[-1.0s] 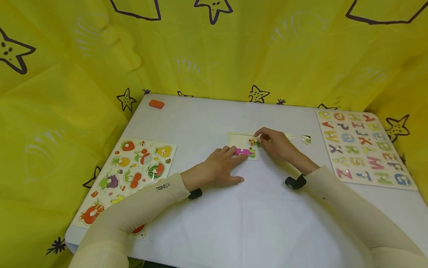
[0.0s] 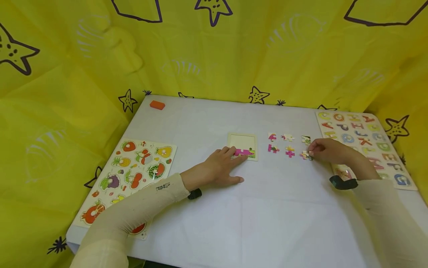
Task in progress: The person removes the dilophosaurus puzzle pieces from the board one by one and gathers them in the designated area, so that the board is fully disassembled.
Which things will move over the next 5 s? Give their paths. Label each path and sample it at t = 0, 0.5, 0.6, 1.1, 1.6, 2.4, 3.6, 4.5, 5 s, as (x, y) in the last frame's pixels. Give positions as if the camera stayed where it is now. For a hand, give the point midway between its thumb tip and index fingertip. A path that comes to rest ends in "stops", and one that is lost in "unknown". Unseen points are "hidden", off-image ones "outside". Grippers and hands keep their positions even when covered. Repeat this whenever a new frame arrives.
pink and green corner jigsaw piece: (237, 152) (237, 152) (237, 152) (237, 152) (237, 152) (234, 151) (235, 150) (261, 141) (275, 160)
left hand: (249, 168) (248, 168) (249, 168) (248, 168) (244, 168) (237, 169) stops
right hand: (313, 153) (305, 149) (296, 147) (246, 142) (239, 147) (239, 150) (240, 147) (266, 139) (280, 157)

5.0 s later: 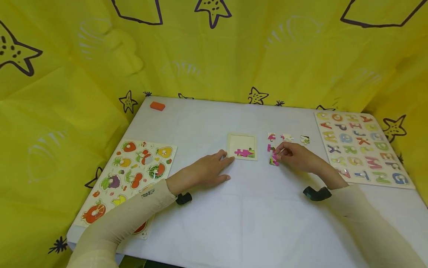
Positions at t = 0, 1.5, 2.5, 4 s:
mostly pink edge jigsaw piece: (242, 153) (242, 153) (241, 153) (290, 164)
right hand: (280, 157) (248, 153) (247, 154) (297, 162)

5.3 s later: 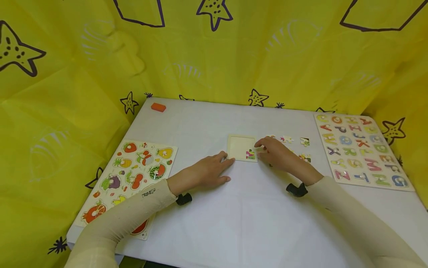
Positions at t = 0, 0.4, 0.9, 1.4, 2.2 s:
green corner jigsaw piece with pink patch: (250, 155) (251, 154) (251, 154) (251, 155) (306, 165)
right hand: (261, 151) (253, 155) (253, 155) (255, 151) (311, 161)

